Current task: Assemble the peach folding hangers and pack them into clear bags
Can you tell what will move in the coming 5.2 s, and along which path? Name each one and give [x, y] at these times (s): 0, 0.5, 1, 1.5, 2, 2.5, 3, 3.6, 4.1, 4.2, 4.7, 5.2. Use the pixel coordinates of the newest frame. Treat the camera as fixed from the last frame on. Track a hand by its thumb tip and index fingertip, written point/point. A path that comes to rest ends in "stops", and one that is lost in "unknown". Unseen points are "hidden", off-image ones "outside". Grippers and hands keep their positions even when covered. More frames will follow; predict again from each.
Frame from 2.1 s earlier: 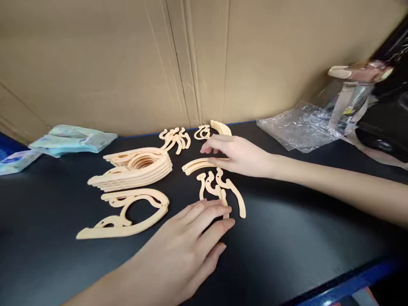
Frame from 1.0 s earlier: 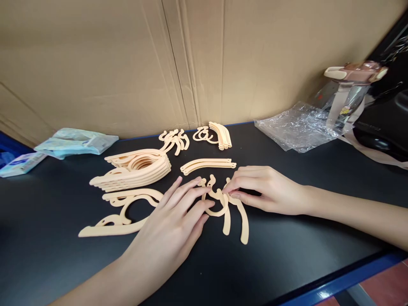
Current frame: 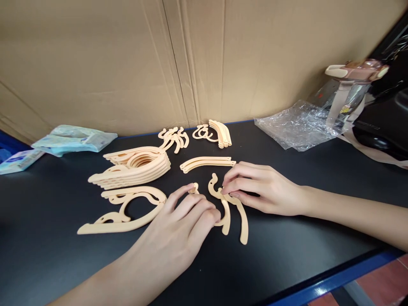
peach plastic hanger hook: [218, 223] [222, 214] [237, 190] [238, 192] [247, 164] [253, 155] [261, 162] [260, 179] [243, 164] [242, 164] [244, 162] [238, 163]
long curved peach hanger arm: [208, 163] [208, 163] [208, 163] [208, 163] [208, 163] [210, 164] [214, 168] [233, 217] [212, 249] [197, 248] [209, 208] [212, 226]
left hand: [206, 215]/[216, 224] [209, 218]/[212, 234] [204, 206]/[224, 195] [213, 205]/[214, 205] [203, 183]/[198, 175] [190, 178]/[185, 173] [188, 180]/[185, 177] [197, 187]/[210, 184] [219, 203]/[208, 205] [221, 206]/[209, 206] [224, 213]/[204, 221] [227, 224]/[208, 233]
right hand: [233, 194]/[226, 197] [228, 241]/[230, 229] [232, 173]/[240, 189] [232, 189]/[218, 174] [239, 168]/[238, 178] [239, 164]/[249, 161] [242, 168]/[262, 165] [239, 183]/[260, 185] [245, 173]/[239, 167] [244, 172]/[238, 169] [236, 172]/[237, 172] [236, 174]/[233, 172]

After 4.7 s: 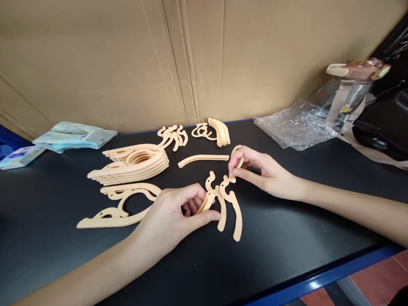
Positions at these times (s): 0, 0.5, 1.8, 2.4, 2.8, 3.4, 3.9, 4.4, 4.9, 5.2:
peach plastic hanger hook: [241, 161] [236, 162] [231, 176] [231, 174] [231, 174] [230, 180] [231, 180] [230, 176] stops
long curved peach hanger arm: [205, 206] [207, 223] [217, 207] [217, 202] [217, 206] [221, 212] [222, 213] [220, 210] [220, 209] [217, 205]
left hand: [220, 211]/[200, 218] [221, 221]/[203, 230] [219, 209]/[213, 220] [221, 205]/[211, 216] [224, 209]/[211, 220] [223, 218]/[211, 229] [224, 218]/[212, 231] [226, 215]/[210, 224] [229, 213]/[212, 219] [217, 208]/[208, 222]
right hand: [232, 170]/[233, 171] [232, 172]/[230, 170] [232, 196]/[219, 180] [232, 190]/[221, 174] [231, 189]/[219, 176] [229, 195]/[222, 187] [230, 196]/[228, 187] [227, 195]/[229, 185] [226, 198]/[232, 187] [225, 194]/[225, 183]

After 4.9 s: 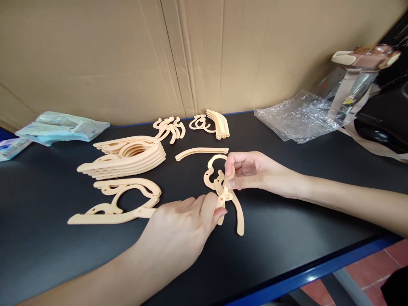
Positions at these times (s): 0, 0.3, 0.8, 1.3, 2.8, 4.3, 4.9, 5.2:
peach plastic hanger hook: [231, 170] [229, 169] [210, 155] [198, 150] [203, 160] [211, 165] [208, 164] [209, 160]
long curved peach hanger arm: [219, 203] [216, 199] [197, 196] [187, 205] [182, 223] [185, 227] [186, 223] [187, 218]
long curved peach hanger arm: [201, 150] [201, 150] [206, 152] [224, 158] [231, 178] [231, 186] stops
left hand: [229, 206]/[210, 213] [216, 201]/[207, 216] [212, 190]/[210, 181] [211, 182]/[205, 182] [210, 178]/[218, 180] [218, 187]/[225, 195] [218, 187]/[215, 199] [212, 180]/[220, 186]
right hand: [226, 191]/[232, 180] [224, 188]/[225, 176] [229, 158]/[223, 153] [235, 159]/[233, 160] [231, 183]/[232, 180] [235, 190]/[231, 186] [235, 193]/[234, 193] [232, 191]/[236, 191]

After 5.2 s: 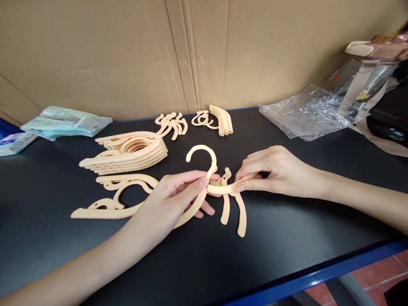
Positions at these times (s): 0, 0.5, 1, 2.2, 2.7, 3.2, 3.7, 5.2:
peach plastic hanger hook: [212, 156] [219, 138] [222, 141] [231, 140] [234, 139] [236, 139] [233, 146] [260, 130]
long curved peach hanger arm: [188, 215] [211, 192] [217, 184] [223, 152] [223, 153] [225, 155] [224, 160] [237, 192]
long curved peach hanger arm: [234, 187] [254, 152] [254, 156] [280, 142] [279, 140] [277, 139] [276, 137] [279, 129]
small notched peach hanger extension: [226, 201] [226, 201] [226, 201] [216, 198] [205, 205] [212, 196] [200, 207] [188, 200]
left hand: [214, 178]/[222, 184] [220, 198]/[222, 185] [203, 192]/[218, 181] [210, 194]/[221, 185] [215, 203]/[214, 182] [193, 196]/[216, 189] [220, 200]/[195, 215] [216, 199]/[179, 215]
right hand: [235, 189]/[239, 190] [246, 137]/[275, 147] [244, 142]/[264, 153] [236, 165]/[243, 161] [237, 163]/[245, 157] [236, 165]/[244, 155] [243, 164]/[248, 166] [251, 201]/[269, 183]

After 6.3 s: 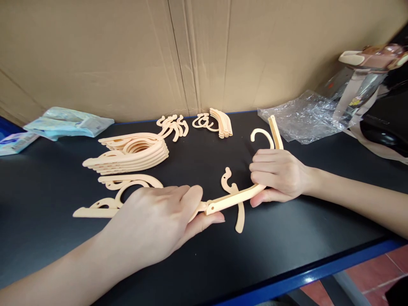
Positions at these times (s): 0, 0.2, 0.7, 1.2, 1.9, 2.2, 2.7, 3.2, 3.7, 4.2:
peach plastic hanger hook: [264, 133] [265, 133] [262, 136] [259, 140] [256, 142] [257, 141] [256, 144] [249, 143] [247, 143] [246, 150]
long curved peach hanger arm: [237, 198] [237, 203] [238, 211] [236, 210] [233, 209] [235, 208] [228, 194] [224, 206] [235, 202] [234, 198]
long curved peach hanger arm: [277, 137] [278, 137] [274, 140] [269, 141] [266, 142] [265, 140] [266, 143] [266, 141] [266, 141] [267, 148]
small notched peach hanger extension: [198, 210] [200, 215] [202, 225] [202, 223] [207, 193] [208, 181] [211, 163] [222, 174] [232, 183] [240, 190]
left hand: [223, 215]/[184, 219] [222, 221]/[185, 221] [224, 231]/[186, 228] [221, 225]/[186, 224] [214, 218]/[188, 220] [190, 222]/[198, 222] [185, 192]/[215, 189] [218, 218]/[223, 195] [216, 213]/[231, 205] [217, 211]/[229, 204]
right hand: [249, 208]/[266, 189] [250, 209]/[267, 191] [253, 218]/[267, 196] [253, 215]/[266, 196] [251, 214]/[265, 196] [251, 208]/[267, 198] [245, 202]/[259, 191] [238, 210]/[242, 177] [235, 209]/[227, 163] [236, 198]/[229, 168]

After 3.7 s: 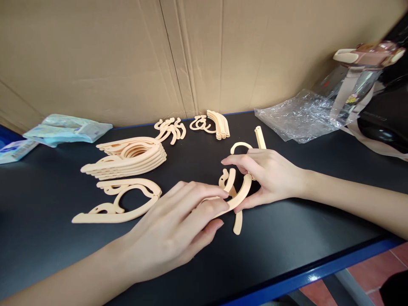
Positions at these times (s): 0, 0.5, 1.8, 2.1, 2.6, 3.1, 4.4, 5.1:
peach plastic hanger hook: [243, 144] [241, 152] [215, 170] [216, 168] [224, 184] [221, 180] [196, 176] [190, 181]
long curved peach hanger arm: [232, 204] [230, 200] [210, 196] [201, 188] [205, 176] [199, 173] [183, 162] [175, 169]
long curved peach hanger arm: [261, 142] [262, 149] [241, 167] [243, 197] [249, 216] [244, 212] [222, 199] [212, 204]
small notched peach hanger extension: [228, 185] [236, 192] [192, 168] [203, 166] [214, 170] [211, 166] [196, 158] [193, 162]
small notched peach hanger extension: [238, 215] [238, 215] [238, 215] [238, 215] [224, 205] [214, 183] [258, 174] [239, 179]
left hand: [213, 215]/[228, 208] [214, 214]/[226, 206] [194, 198]/[217, 200] [199, 194]/[214, 194] [210, 207]/[220, 198] [209, 207]/[216, 201] [226, 224]/[225, 206] [210, 208]/[214, 209]
right hand: [232, 211]/[224, 166] [233, 200]/[226, 170] [235, 209]/[243, 205] [234, 209]/[239, 209] [237, 232]/[241, 227] [232, 182]/[223, 175] [249, 174]/[252, 175] [242, 185]/[247, 187]

